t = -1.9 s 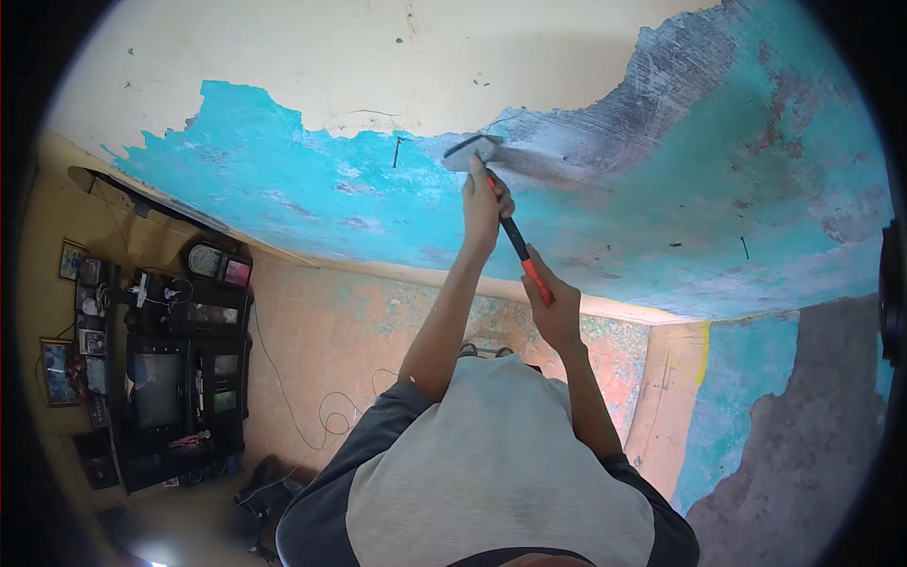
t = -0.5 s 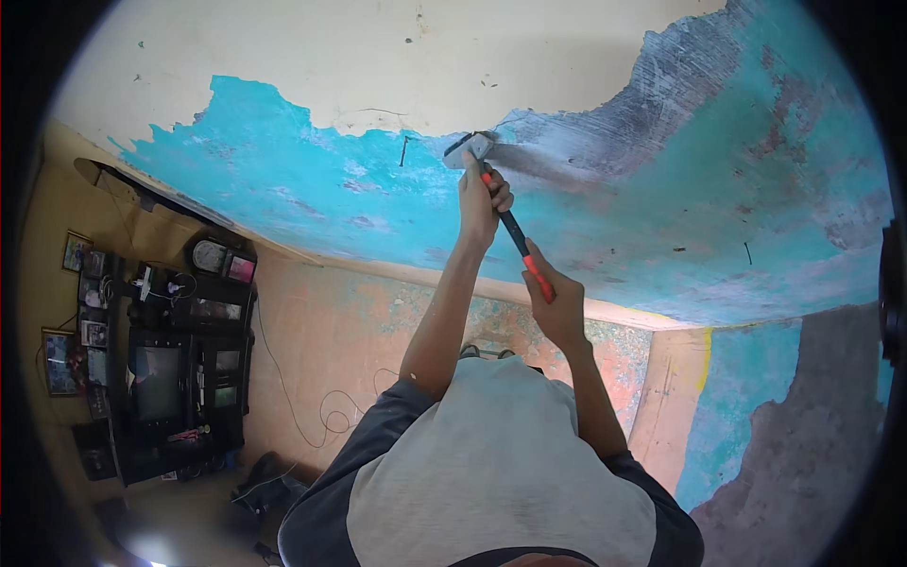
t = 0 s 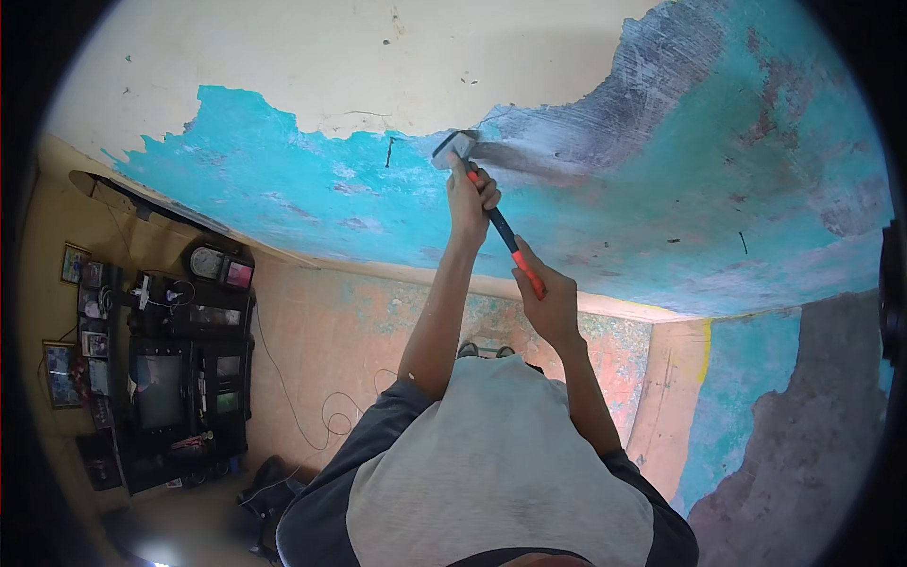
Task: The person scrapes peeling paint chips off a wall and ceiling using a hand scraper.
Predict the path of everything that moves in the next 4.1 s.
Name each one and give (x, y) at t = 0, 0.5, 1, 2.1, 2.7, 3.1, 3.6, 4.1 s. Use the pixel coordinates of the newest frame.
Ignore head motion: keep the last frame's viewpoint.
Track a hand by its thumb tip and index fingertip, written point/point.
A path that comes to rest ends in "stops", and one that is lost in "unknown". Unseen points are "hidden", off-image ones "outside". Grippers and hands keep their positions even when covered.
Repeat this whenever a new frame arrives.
paint scraper with red and black handle: (493, 213) (502, 218) (498, 215) (501, 216) (483, 214) (476, 215) (484, 217) (473, 213)
left hand: (451, 151)/(475, 176) (457, 157)/(483, 179) (460, 165)/(480, 178) (457, 162)/(478, 181) (442, 160)/(465, 179) (438, 162)/(461, 181) (442, 163)/(466, 184) (430, 161)/(454, 180)
right hand: (521, 274)/(525, 240) (524, 275)/(529, 243) (521, 267)/(523, 235) (524, 268)/(525, 237) (512, 266)/(511, 234) (503, 270)/(503, 237) (508, 271)/(509, 239) (499, 263)/(498, 231)

